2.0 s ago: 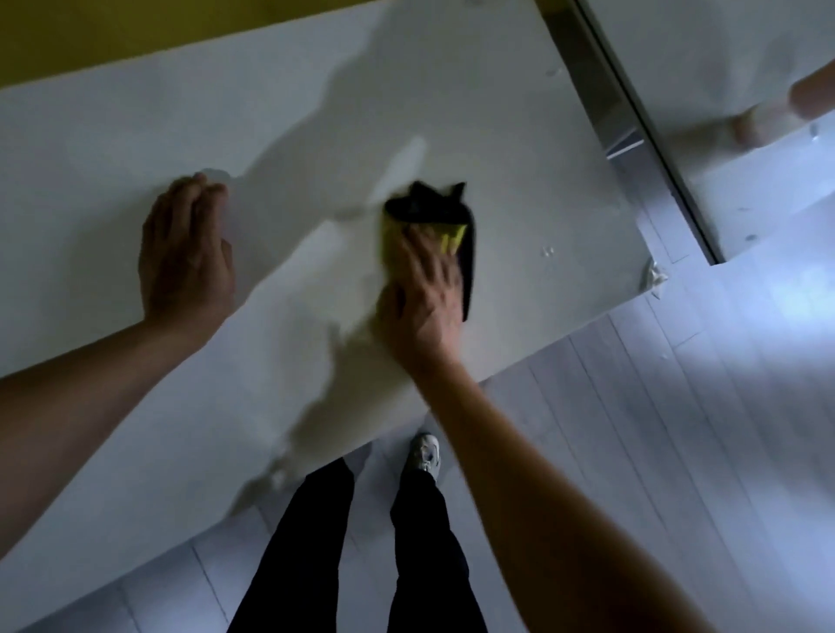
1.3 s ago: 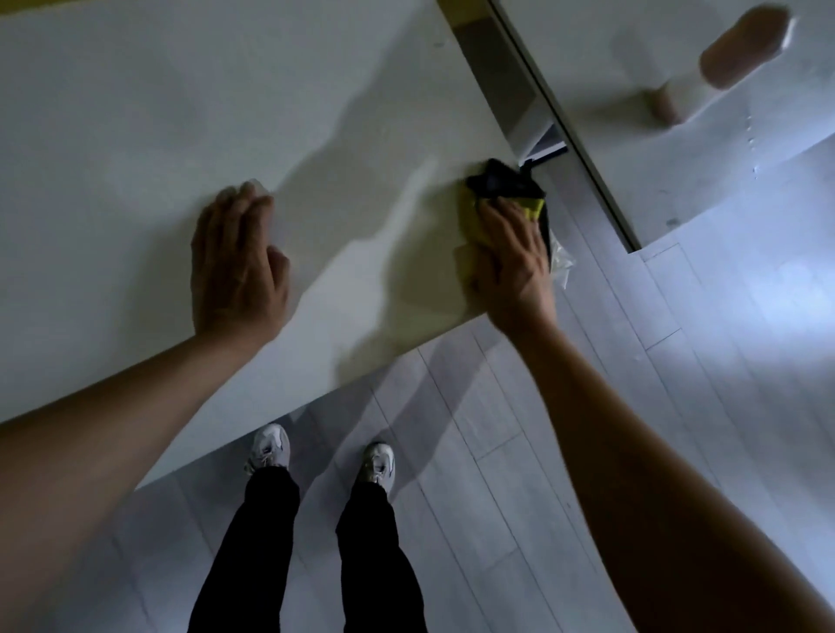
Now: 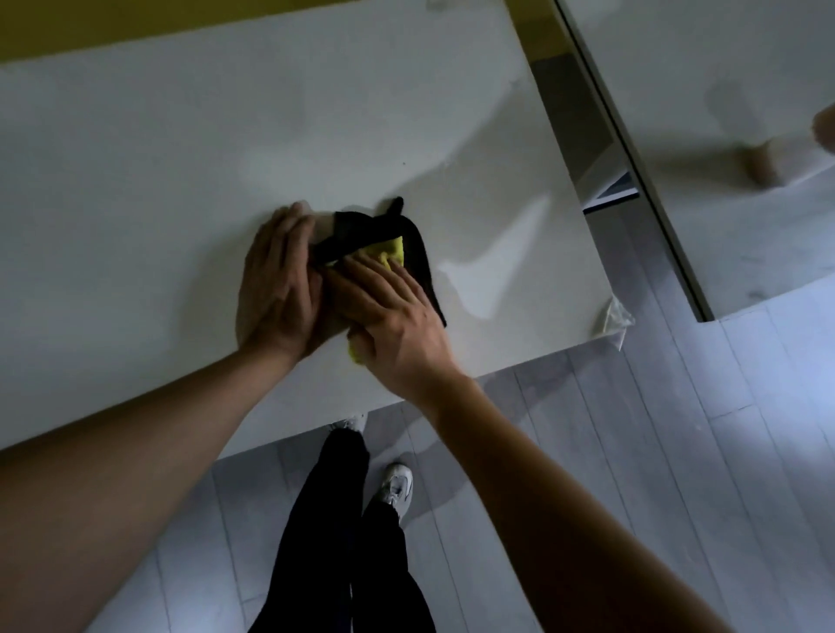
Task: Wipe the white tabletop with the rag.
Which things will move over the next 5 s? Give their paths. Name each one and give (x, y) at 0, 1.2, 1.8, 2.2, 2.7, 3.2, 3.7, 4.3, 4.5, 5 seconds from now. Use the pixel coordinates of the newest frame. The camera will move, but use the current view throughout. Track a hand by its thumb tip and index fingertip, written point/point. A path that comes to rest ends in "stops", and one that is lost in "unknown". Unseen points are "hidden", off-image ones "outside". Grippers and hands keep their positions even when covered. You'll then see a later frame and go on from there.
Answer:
yellow and black rag: (378, 265) (531, 143) (482, 115) (529, 99) (380, 84) (415, 37) outside (297, 8) outside (510, 77)
left hand: (307, 260)/(300, 217) (306, 259)/(299, 211) (307, 252)/(302, 208) (299, 129)/(292, 79) (286, 120)/(275, 68) (280, 116)/(270, 66) (277, 114)/(265, 75) (278, 114)/(264, 77) (279, 115)/(268, 76) (375, 111)/(370, 75)
right hand: (353, 317)/(335, 273) (501, 164)/(515, 125) (458, 149)/(456, 117) (508, 124)/(518, 85) (376, 137)/(356, 92) (381, 70)/(384, 35) outside (289, 33)/outside (403, 7)/outside (480, 118)/(510, 70)

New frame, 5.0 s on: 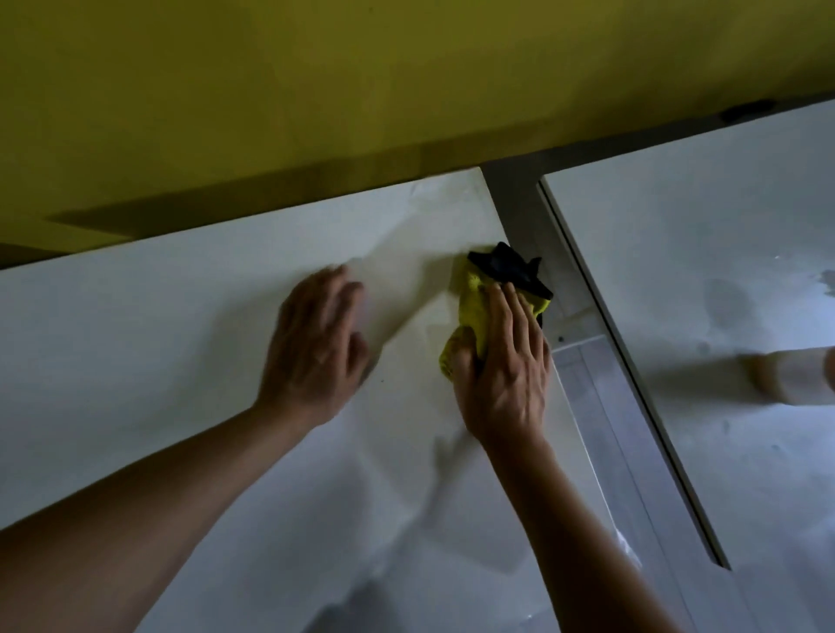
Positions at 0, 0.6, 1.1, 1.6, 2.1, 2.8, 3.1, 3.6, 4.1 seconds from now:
yellow and black rag: (498, 300) (471, 151) (523, 297) (479, 171) (513, 254) (571, 445) (537, 347) (581, 473) (567, 411)
left hand: (354, 330)/(350, 286) (389, 298)/(388, 243) (391, 299)/(390, 244) (391, 296)/(391, 242) (405, 323)/(402, 270) (405, 341)/(404, 283) (403, 336)/(402, 281) (406, 338)/(405, 282) (364, 609)/(405, 548)
right hand: (467, 341)/(499, 290) (462, 160)/(486, 155) (523, 298)/(539, 294) (476, 167)/(491, 174) (509, 253)/(529, 249) (574, 446)/(584, 431) (537, 356)/(559, 340) (585, 478)/(603, 461) (556, 423)/(591, 406)

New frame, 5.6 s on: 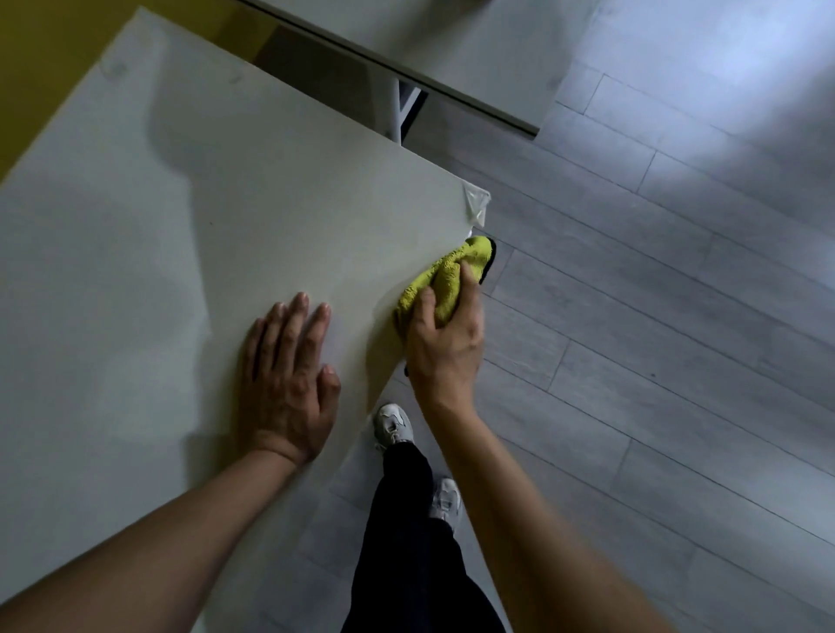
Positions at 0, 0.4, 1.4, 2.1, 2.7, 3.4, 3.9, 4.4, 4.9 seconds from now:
yellow and black rag: (446, 278) (478, 203) (470, 210) (357, 422) (318, 491) (394, 345) (323, 469) (346, 430) outside
left hand: (325, 362)/(317, 305) (326, 359)/(317, 303) (326, 361)/(317, 303) (257, 480)/(265, 429) (182, 612)/(198, 541) (186, 605)/(196, 539) (185, 604)/(197, 537) (181, 609)/(196, 540) (175, 613)/(189, 552)
right hand: (427, 289)/(466, 259) (470, 198)/(505, 191) (470, 208)/(494, 208) (342, 431)/(379, 409) (302, 503)/(340, 475) (387, 356)/(416, 341) (316, 476)/(353, 451) (338, 441)/(374, 422) outside/(266, 617)

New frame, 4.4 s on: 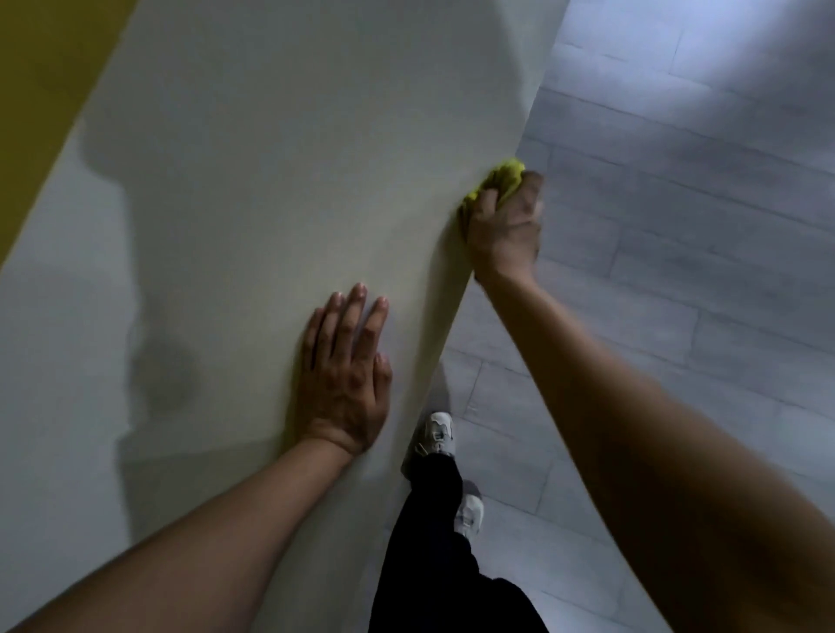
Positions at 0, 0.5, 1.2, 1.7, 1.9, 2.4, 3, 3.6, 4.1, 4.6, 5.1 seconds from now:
yellow and black rag: (494, 188) (430, 381) (414, 429) (451, 304) (414, 415) (401, 437) (343, 622) (399, 443) outside (340, 596) outside
left hand: (379, 351)/(377, 299) (374, 356)/(376, 303) (362, 362)/(368, 310) (308, 553)/(313, 488) (309, 551)/(315, 487) (306, 550)/(314, 490) (269, 617)/(269, 555) outside/(243, 618) outside/(243, 617) outside/(243, 618) outside/(238, 628)
right hand: (493, 190)/(517, 182) (425, 387)/(449, 364) (408, 437)/(433, 409) (451, 310)/(475, 294) (409, 423)/(437, 400) (400, 443)/(426, 423) outside/(361, 599) (393, 453)/(427, 435) outside (337, 612)/(373, 578) outside

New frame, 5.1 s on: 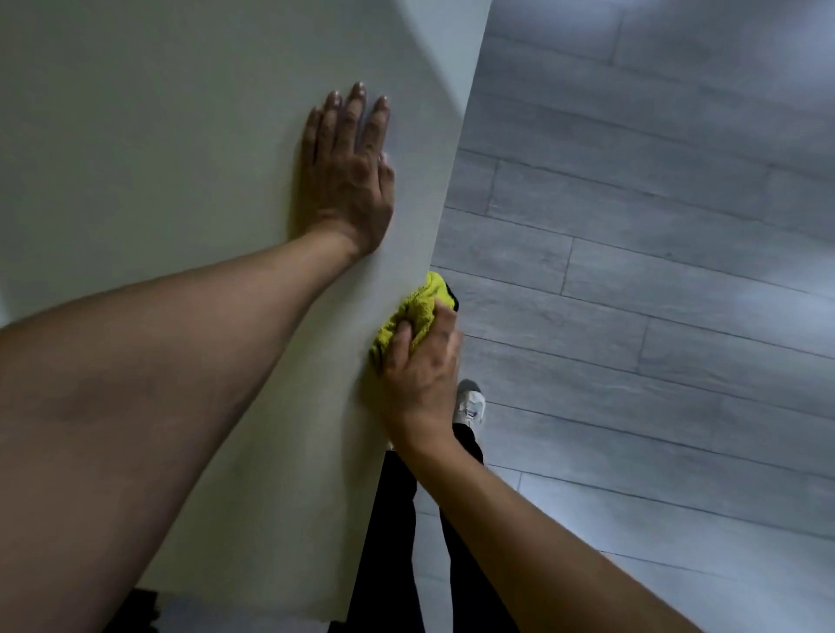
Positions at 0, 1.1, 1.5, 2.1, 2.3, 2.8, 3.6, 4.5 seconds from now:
yellow and black rag: (415, 316) (383, 431) (422, 239) (367, 522) (364, 528) (380, 411) (357, 583) (179, 394)
left hand: (379, 152)/(377, 94) (313, 386)/(311, 326) (312, 386)/(310, 327) (312, 391)/(311, 333) (310, 394)/(310, 333) (232, 507)/(242, 447) (238, 501)/(241, 443) (181, 484)/(143, 447)
right hand: (404, 326)/(431, 303) (375, 432)/(405, 406) (425, 244)/(451, 229) (348, 546)/(380, 503) (354, 536)/(384, 501) (380, 428)/(406, 399) (332, 613)/(360, 572) (189, 460)/(168, 403)

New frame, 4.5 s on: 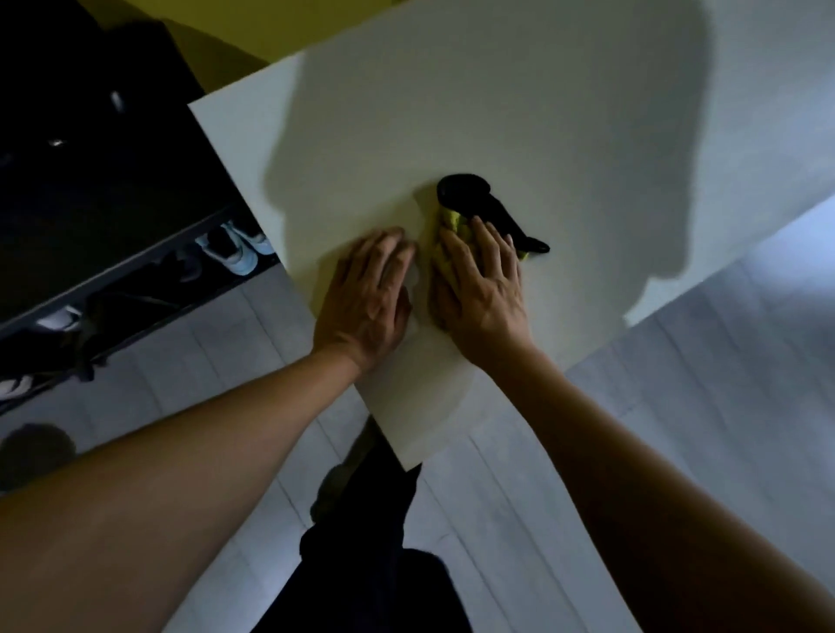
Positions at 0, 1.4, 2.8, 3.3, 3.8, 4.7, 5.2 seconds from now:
yellow and black rag: (478, 232) (380, 267) (370, 388) (361, 373) (257, 217) (208, 152) (186, 120)
left hand: (401, 286)/(403, 241) (471, 366)/(419, 377) (469, 371)/(425, 362) (472, 370)/(425, 363) (456, 333)/(416, 347) (376, 156)/(320, 143) (371, 161)/(319, 145)
right hand: (437, 276)/(453, 231) (392, 280)/(345, 276) (367, 408)/(344, 410) (344, 392)/(325, 384) (230, 213)/(227, 199) (177, 136)/(173, 130) (163, 92)/(166, 92)

